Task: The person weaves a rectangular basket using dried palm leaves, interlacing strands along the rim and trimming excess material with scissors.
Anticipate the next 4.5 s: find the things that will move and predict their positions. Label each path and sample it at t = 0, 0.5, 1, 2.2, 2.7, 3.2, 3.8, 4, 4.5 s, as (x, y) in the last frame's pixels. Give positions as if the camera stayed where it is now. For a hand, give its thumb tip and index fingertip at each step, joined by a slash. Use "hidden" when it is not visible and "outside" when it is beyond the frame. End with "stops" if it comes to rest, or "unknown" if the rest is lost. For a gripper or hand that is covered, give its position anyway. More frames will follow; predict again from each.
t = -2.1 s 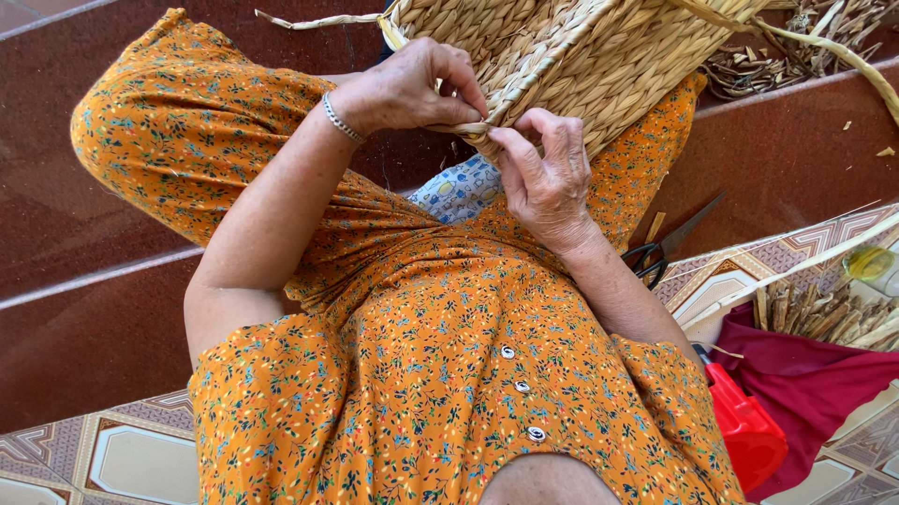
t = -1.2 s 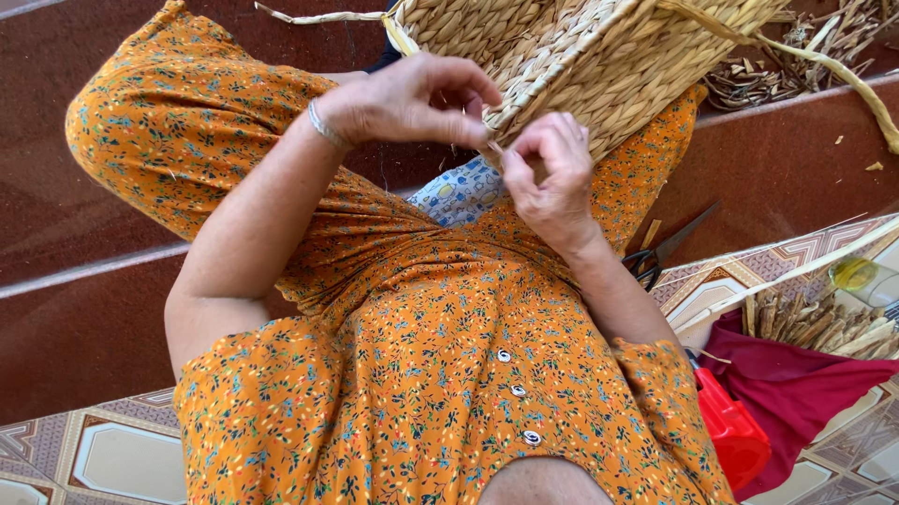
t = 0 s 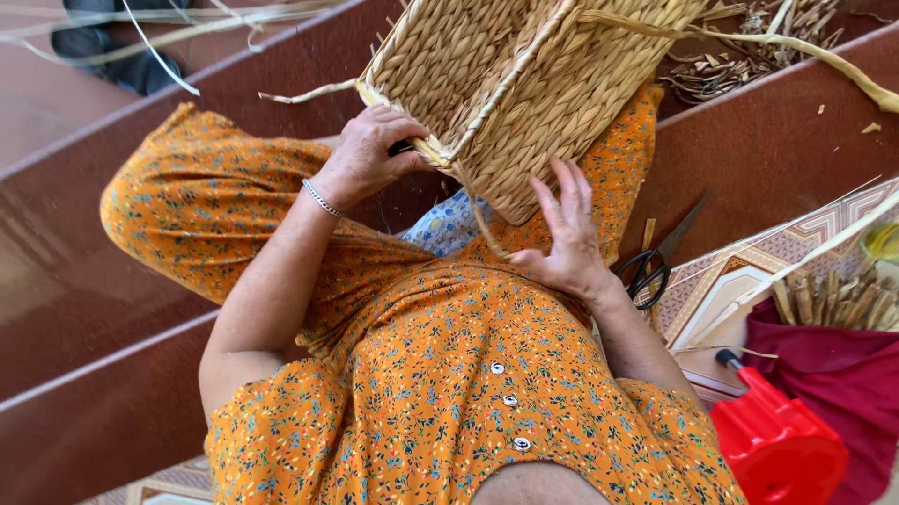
rectangular woven basket: (520, 91) (476, 70) (492, 120) (492, 122) (477, 112) (485, 115) (504, 112) (514, 113) (504, 115)
short dried leaf strand: (480, 217) (689, 132) (744, 125) (840, 117) (840, 117) (840, 117) (773, 189) (714, 192) (749, 138)
left hand: (430, 163)/(426, 131) (546, 134)/(505, 113) (585, 112)/(555, 122) (579, 162)/(590, 140) (569, 140)/(574, 117) (562, 99)/(575, 100) (596, 148)/(588, 134) (615, 157)/(631, 119) (588, 115)/(608, 98)
right hand: (516, 256)/(532, 176) (579, 173)/(601, 122) (642, 150)/(656, 93) (603, 145)/(640, 107) (600, 146)/(631, 107) (611, 131)/(651, 100) (677, 128)/(670, 125) (650, 133)/(670, 120) (634, 138)/(659, 112)

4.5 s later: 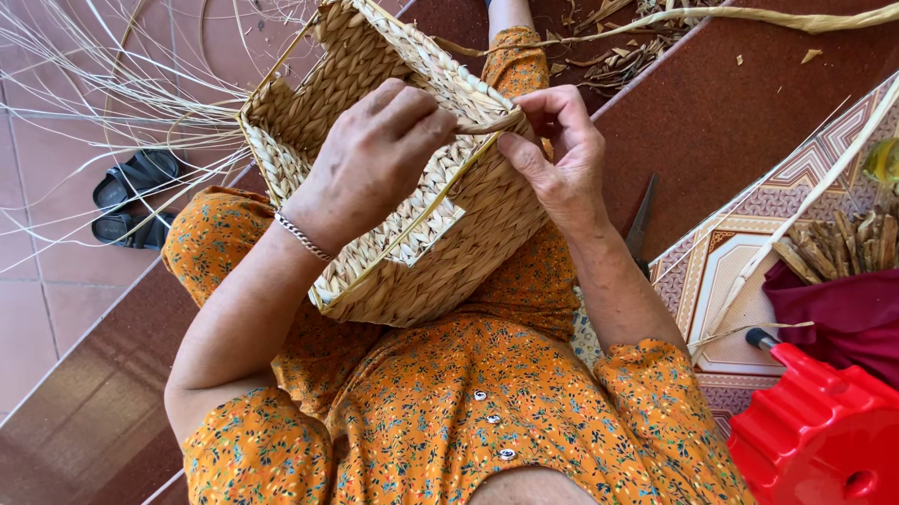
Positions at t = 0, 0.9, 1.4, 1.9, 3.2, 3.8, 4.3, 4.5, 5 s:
rectangular woven basket: (393, 166) (410, 170) (376, 169) (367, 180) (385, 167) (378, 168) stops
short dried leaf strand: (485, 126) (505, 95) (467, 91) (463, 111) (538, 164) (529, 153) (521, 69) (451, 69) (462, 106)
left hand: (450, 139)/(454, 122) (457, 106)/(456, 94) (461, 97)/(453, 79) (481, 130)/(471, 110) (485, 142)/(497, 103) (488, 148)/(490, 125) (505, 125)/(497, 101) (478, 89)/(479, 88) (438, 79)/(448, 61)
right hand: (506, 139)/(522, 109) (501, 135)/(530, 109) (497, 142)/(529, 130) (492, 150)/(513, 139) (598, 197)/(609, 199) (558, 161)/(576, 200) (590, 125)/(544, 145) (511, 121)/(515, 112) (500, 139)/(511, 117)

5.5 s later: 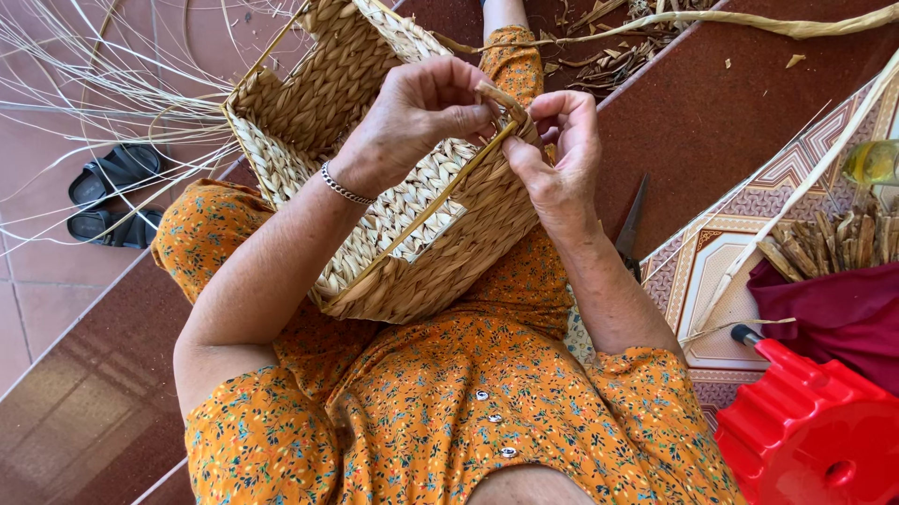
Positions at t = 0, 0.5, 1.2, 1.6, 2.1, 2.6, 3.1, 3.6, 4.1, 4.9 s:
rectangular woven basket: (382, 161) (379, 162) (376, 162) (376, 163) (386, 175) (381, 172) (386, 156) (392, 156) (366, 174) (432, 121)
short dried leaf strand: (503, 101) (499, 101) (501, 104) (500, 101) (504, 106) (554, 136) (565, 147) (568, 161) (543, 172) (549, 72)
left hand: (482, 105)/(487, 85) (491, 122)/(483, 97) (498, 119)/(502, 91) (492, 113)/(494, 87) (512, 117)/(509, 111) (529, 118)/(527, 93) (554, 125)/(544, 104) (550, 165)/(538, 129) (537, 174)/(533, 139) (514, 77)/(530, 40)
right hand: (510, 140)/(540, 109) (505, 142)/(525, 132) (504, 143)/(519, 133) (506, 138)/(516, 135) (513, 140)/(520, 143) (578, 146)/(579, 154) (596, 148)/(558, 177) (572, 162)/(584, 197) (559, 169)/(561, 183) (553, 104)/(577, 72)

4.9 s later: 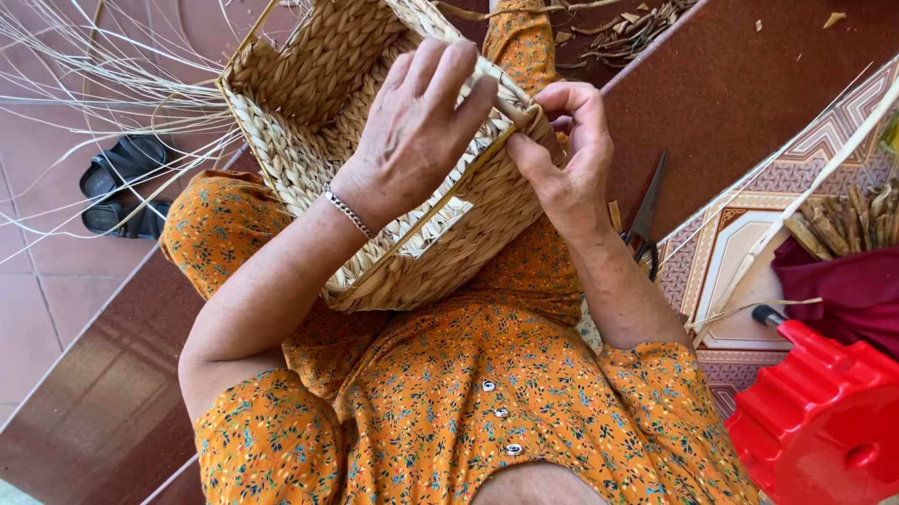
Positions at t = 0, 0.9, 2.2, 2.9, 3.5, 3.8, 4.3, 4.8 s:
rectangular woven basket: (386, 154) (365, 153) stops
short dried leaf strand: (508, 109) (497, 116) (517, 179) (492, 109) (490, 128) (491, 130) (486, 135) (503, 171)
left hand: (472, 112)/(486, 76) (486, 124)/(493, 107) (496, 184)/(515, 140) (470, 142)/(475, 119) (480, 133)/(483, 111) (478, 136)/(481, 118) (471, 142)/(482, 123) (484, 167)/(488, 140)
right hand: (516, 138)/(542, 104) (496, 143)/(517, 133) (530, 197)/(537, 202) (497, 153)/(508, 113) (498, 154)/(534, 119) (492, 151)/(511, 144) (494, 153)/(506, 154) (510, 191)/(522, 195)

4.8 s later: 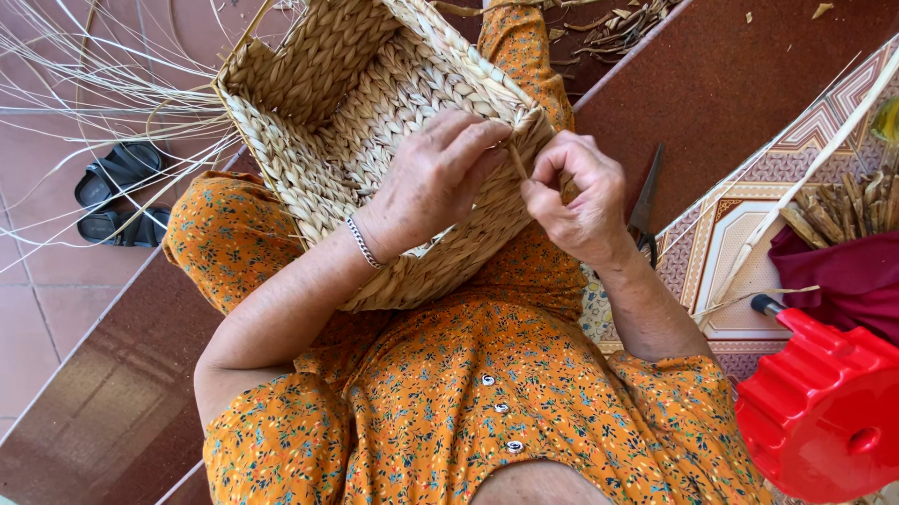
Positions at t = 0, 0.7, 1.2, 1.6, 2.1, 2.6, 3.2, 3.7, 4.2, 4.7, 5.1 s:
rectangular woven basket: (382, 154) (391, 160) (417, 156) (407, 131) stops
short dried leaf strand: (518, 161) (490, 115) (536, 125) stops
long pale dried leaf strip: (801, 187) (801, 187) (834, 187) (811, 196) (717, 185) (861, 240) (753, 241) (732, 239) (808, 259) (728, 277) (674, 261)
left hand: (498, 159)/(501, 131) (465, 138)/(454, 128) (484, 150)/(484, 107) (583, 257)/(591, 233) (612, 198)/(623, 193) (558, 253)/(570, 218) (630, 189)/(649, 167) (635, 182)/(650, 151) (627, 183)/(635, 169) (603, 160)/(597, 158) (600, 143)/(602, 143)
right hand: (527, 181)/(540, 184) (593, 177)/(590, 175) (775, 204)/(794, 200) (716, 245)/(714, 234) (614, 294)/(613, 271) (789, 168)/(788, 144) (666, 161)/(668, 152) (660, 164)/(665, 160) (652, 173)/(663, 171) (624, 159)/(639, 164) (616, 149)/(627, 152)

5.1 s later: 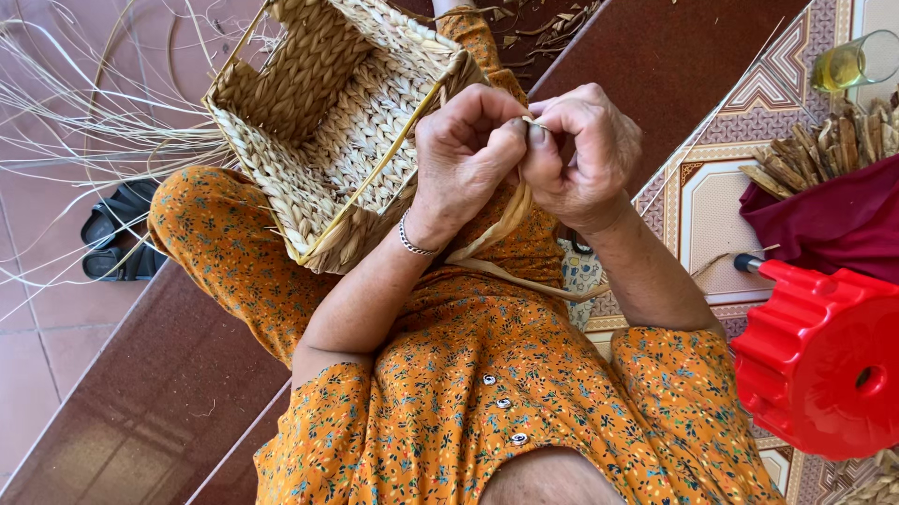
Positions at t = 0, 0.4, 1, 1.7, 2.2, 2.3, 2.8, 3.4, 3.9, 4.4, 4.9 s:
long pale dried leaf strip: (508, 217) (492, 210) (494, 208) (499, 212) (497, 192) (517, 145) (513, 187) (456, 206) (470, 216) (507, 208) (513, 217)
left hand: (520, 118)/(522, 117) (515, 143)/(512, 127) (514, 154)/(512, 139) (521, 160)/(518, 145) (479, 124)/(473, 124) (406, 91)/(405, 98) (83, 170)/(107, 174) (340, 225)/(318, 195) (459, 218)/(457, 206) (495, 217)/(505, 199) (534, 189)/(533, 163)
right hand: (534, 121)/(545, 122) (541, 127)/(559, 98) (531, 151)/(547, 106) (548, 167)/(563, 98) (562, 166)/(567, 107) (649, 147)/(671, 88) unknown

